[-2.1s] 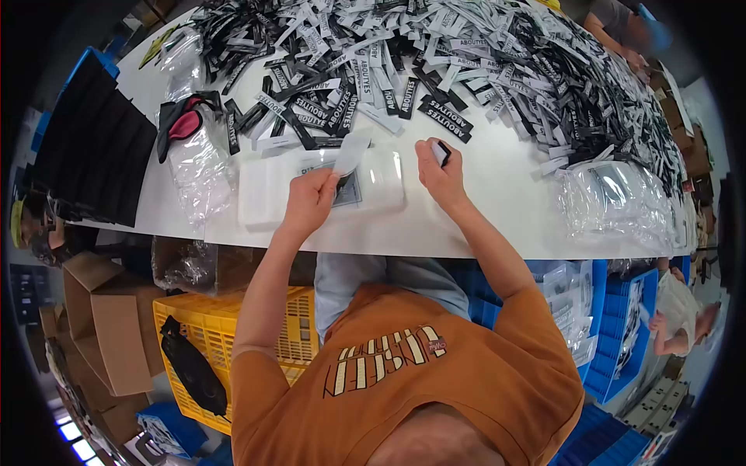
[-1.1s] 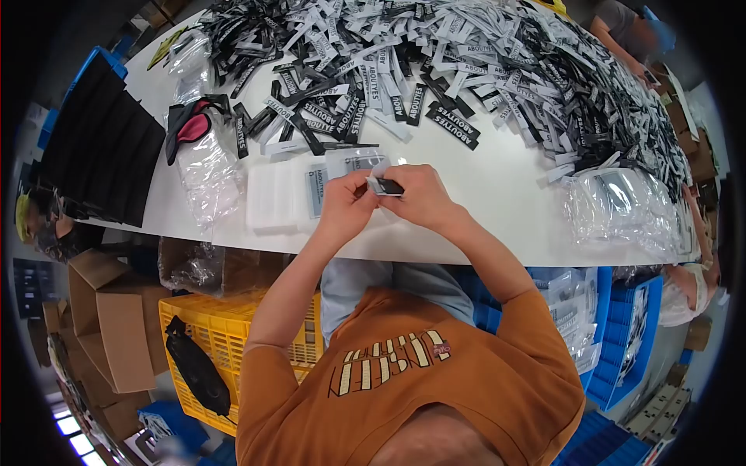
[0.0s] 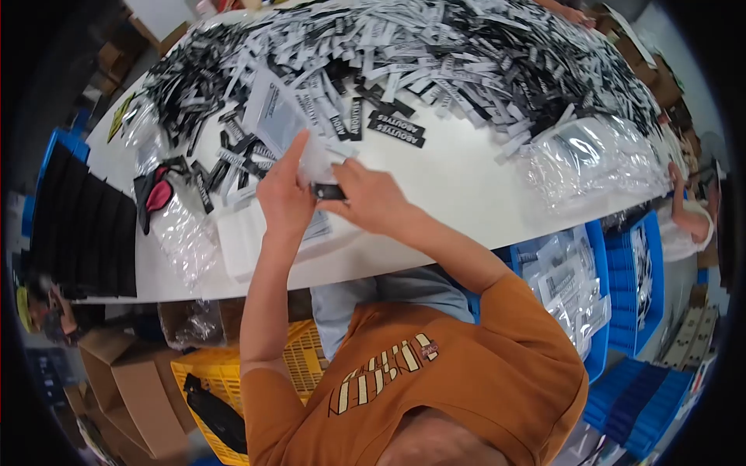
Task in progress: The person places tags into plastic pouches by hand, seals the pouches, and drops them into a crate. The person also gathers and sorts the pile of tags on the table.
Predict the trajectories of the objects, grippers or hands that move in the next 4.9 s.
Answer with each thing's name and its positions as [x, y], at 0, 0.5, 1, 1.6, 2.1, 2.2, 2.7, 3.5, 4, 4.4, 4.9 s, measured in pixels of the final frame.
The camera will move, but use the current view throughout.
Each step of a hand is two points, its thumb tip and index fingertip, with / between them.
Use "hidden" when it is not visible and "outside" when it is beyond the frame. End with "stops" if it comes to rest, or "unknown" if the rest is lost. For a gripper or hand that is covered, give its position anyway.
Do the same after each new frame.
clear plastic pouch: [286, 126] [290, 154] [300, 175] [309, 225] [291, 175] [292, 172] [302, 170] [303, 237] [327, 243] [389, 252] hidden
black and white tag bunch: [329, 192] [314, 168] [313, 183] [301, 240] [292, 181] [291, 175] [299, 169] [291, 255] [327, 254] [391, 261] hidden
left hand: [296, 174]/[304, 132] [323, 199]/[325, 157] [317, 198]/[306, 148] [309, 228]/[314, 202] [277, 187]/[280, 174] [283, 184]/[280, 176] [310, 183]/[298, 171] [303, 217]/[300, 213] [318, 215]/[316, 211] [339, 225]/[327, 224] [337, 238]/[338, 207]
right hand: [322, 204]/[334, 171] [327, 186]/[324, 182] [336, 198]/[332, 196] [330, 211]/[323, 207] [325, 204]/[325, 191] [330, 207]/[329, 192] [341, 200]/[336, 196] [339, 217]/[333, 220] [346, 217]/[355, 218] [414, 225]/[415, 226] [561, 219]/[564, 212]

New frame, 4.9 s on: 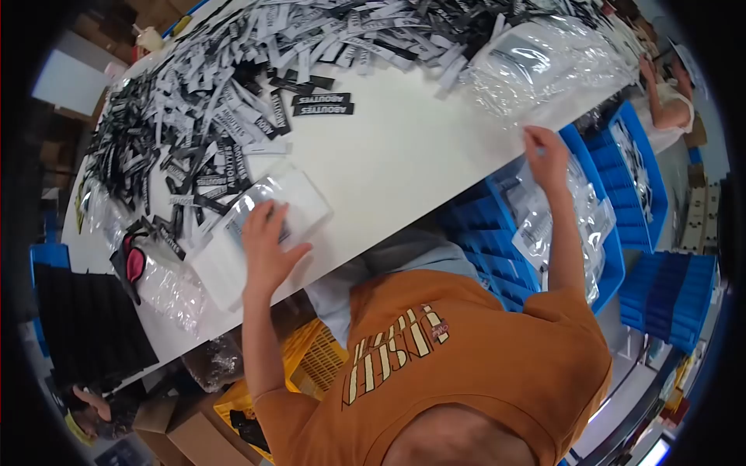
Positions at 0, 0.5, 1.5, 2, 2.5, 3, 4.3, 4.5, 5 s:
clear plastic pouch: [262, 219] [262, 219] [262, 219] [258, 221] [257, 225] [244, 182] [198, 189] [211, 186] [217, 202]
black and white tag bunch: [323, 110] [302, 113] [259, 132] [311, 140] [279, 161] [280, 206] [268, 208] [238, 197] [225, 221]
left hand: [297, 238]/[285, 209] [294, 240]/[284, 224] [296, 242]/[279, 226] [260, 231]/[259, 236] [266, 229]/[265, 210] [261, 226]/[256, 207] [251, 212]/[228, 178] [267, 218]/[253, 183] [280, 223]/[268, 184]
right hand: [526, 136]/[527, 128] [315, 117]/[316, 113] [265, 143]/[265, 139] [289, 150]/[301, 156] [266, 182]/[281, 196] [274, 229]/[260, 213] [257, 217]/[256, 211] [267, 207]/[261, 197] [271, 204]/[269, 201]

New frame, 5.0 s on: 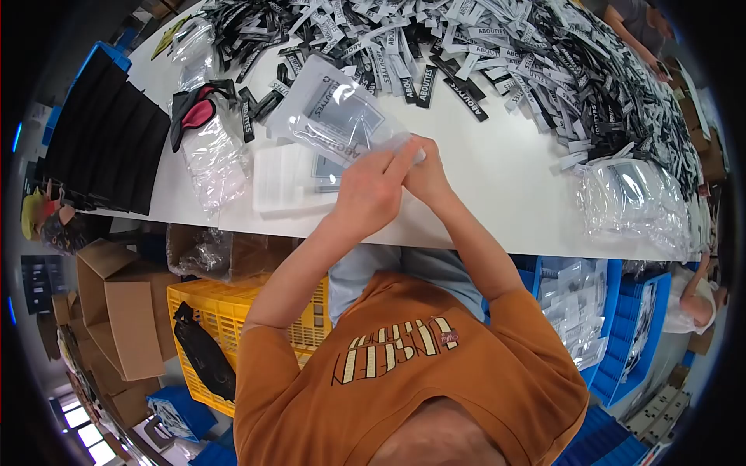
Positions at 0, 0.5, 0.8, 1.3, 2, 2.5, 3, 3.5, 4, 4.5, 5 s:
clear plastic pouch: [342, 116] [347, 169] [360, 192] [369, 201] hidden hidden hidden hidden hidden hidden hidden
black and white tag bunch: [338, 137] [338, 183] [359, 206] [375, 209] hidden hidden hidden hidden hidden hidden hidden
clear plastic pouch: [325, 172] [325, 172] [325, 172] [325, 172] [325, 172] [325, 172] [325, 172] [371, 142] [402, 144] [407, 118] [385, 73]
black and white tag bunch: [467, 100] [467, 100] [467, 100] [467, 100] [467, 100] [455, 107] [407, 89] [441, 131] [416, 149] [382, 171] [417, 132]
left hand: [391, 176]/[415, 138] [347, 138]/[347, 136] [376, 154]/[366, 157] [378, 165]/[364, 163] [383, 193]/[391, 164] [373, 195]/[376, 177] [369, 190]/[375, 173] [355, 155]/[353, 133] [400, 173]/[402, 151] [379, 162]/[388, 153] [359, 130]/[389, 94]
right hand: [391, 155]/[389, 151] [393, 154]/[382, 156] [387, 165]/[388, 165] [390, 172]/[394, 166] [614, 266]/[617, 262] [450, 104]/[456, 101] [394, 63]/[395, 60] [423, 132]/[430, 139] [400, 160]/[405, 153] [390, 176]/[399, 166] [394, 147]/[411, 132]

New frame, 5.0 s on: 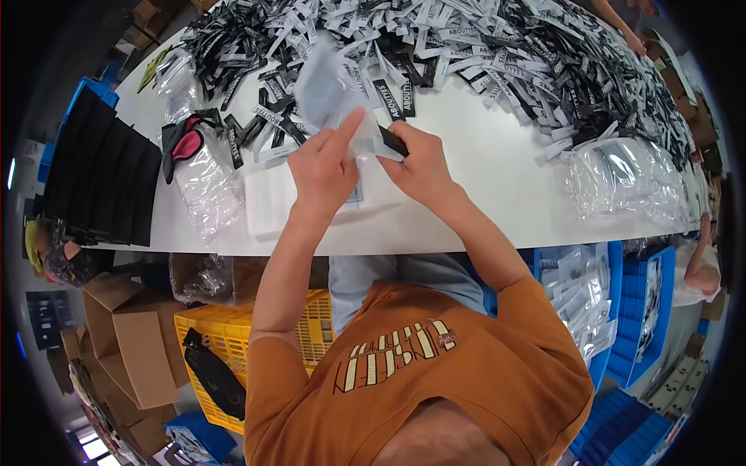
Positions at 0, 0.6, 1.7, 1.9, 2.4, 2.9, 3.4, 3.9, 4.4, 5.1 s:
clear plastic pouch: [332, 99] [343, 114] [344, 209] [345, 201] [453, 238] [555, 295] [553, 342] hidden hidden hidden
black and white tag bunch: [393, 142] [351, 132] [345, 221] [343, 214] [460, 247] [559, 296] [554, 341] hidden hidden hidden
clear plastic pouch: [354, 186] [354, 186] [354, 186] [354, 186] [354, 186] [354, 186] [354, 186] [354, 186] [354, 186] [340, 170]
left hand: [337, 147]/[359, 110] [364, 174]/[375, 133] [362, 164]/[353, 170] [346, 160]/[343, 161] [391, 186]/[367, 190] [395, 215]/[406, 196] [399, 215]/[408, 197] [392, 206]/[397, 178] [363, 201]/[371, 169] [358, 185]/[352, 167]
right hand: [373, 160]/[387, 144] [364, 167]/[365, 160] [371, 181]/[373, 179] [381, 176]/[385, 176] [477, 217]/[472, 216] [555, 309]/[578, 313] [558, 351]/[571, 359] [594, 340]/[601, 353] [618, 303]/[617, 301] [385, 101]/[393, 90]

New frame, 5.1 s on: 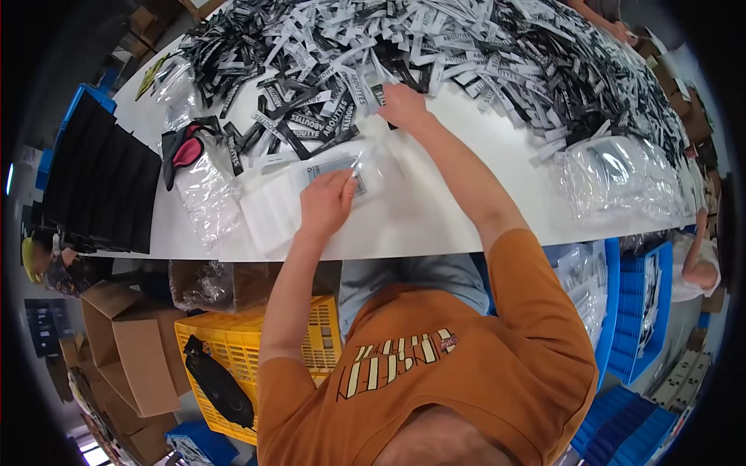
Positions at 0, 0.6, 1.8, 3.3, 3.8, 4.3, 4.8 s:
clear plastic pouch: [340, 175] [343, 177] [351, 159] [317, 124] [346, 126] [389, 161] [377, 218]
black and white tag bunch: [386, 107] [362, 84] [382, 173] [375, 157] [374, 141] [406, 166] [386, 225]
left hand: [358, 189]/[351, 173] [363, 200]/[353, 177] [375, 192]/[379, 187] [368, 159]/[371, 116] [388, 172]/[410, 133] [409, 169]/[440, 122] [402, 174]/[395, 181]
right hand: [382, 107]/[390, 96] [352, 93]/[368, 88] [371, 187]/[376, 175] [370, 169]/[373, 165] [393, 170]/[396, 173] [416, 182]/[418, 178] [412, 185]/[417, 187]

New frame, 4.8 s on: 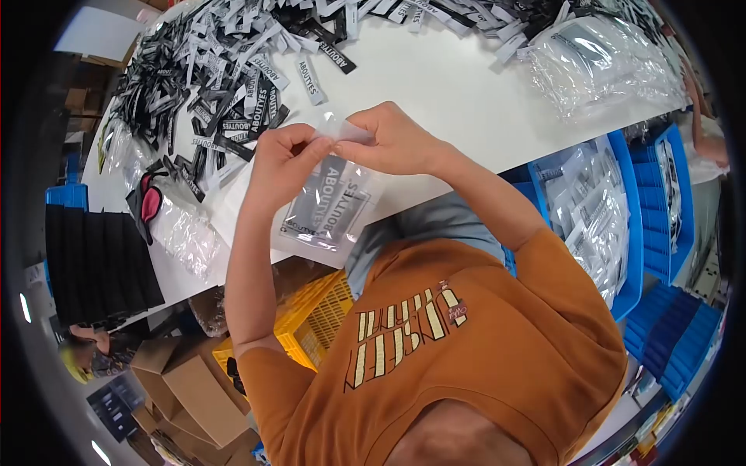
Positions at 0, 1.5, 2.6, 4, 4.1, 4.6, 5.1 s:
clear plastic pouch: [259, 184] [259, 184] [268, 161] [222, 129] [210, 127] [235, 115] [260, 140]
black and white tag bunch: hidden [337, 47] [308, 94] [315, 125] [315, 120] [293, 157] [273, 146]
left hand: [326, 142]/[324, 151] [320, 183]/[305, 157] [284, 169]/[286, 146] [268, 155]/[260, 122] [264, 154]/[255, 116] [287, 156]/[253, 118] [325, 175]/[306, 120]
right hand: [339, 151]/[351, 148] [335, 53]/[338, 41] [299, 117]/[318, 126] [312, 139]/[314, 127] [304, 139]/[311, 121] [286, 173]/[298, 177] [324, 150]/[317, 146]

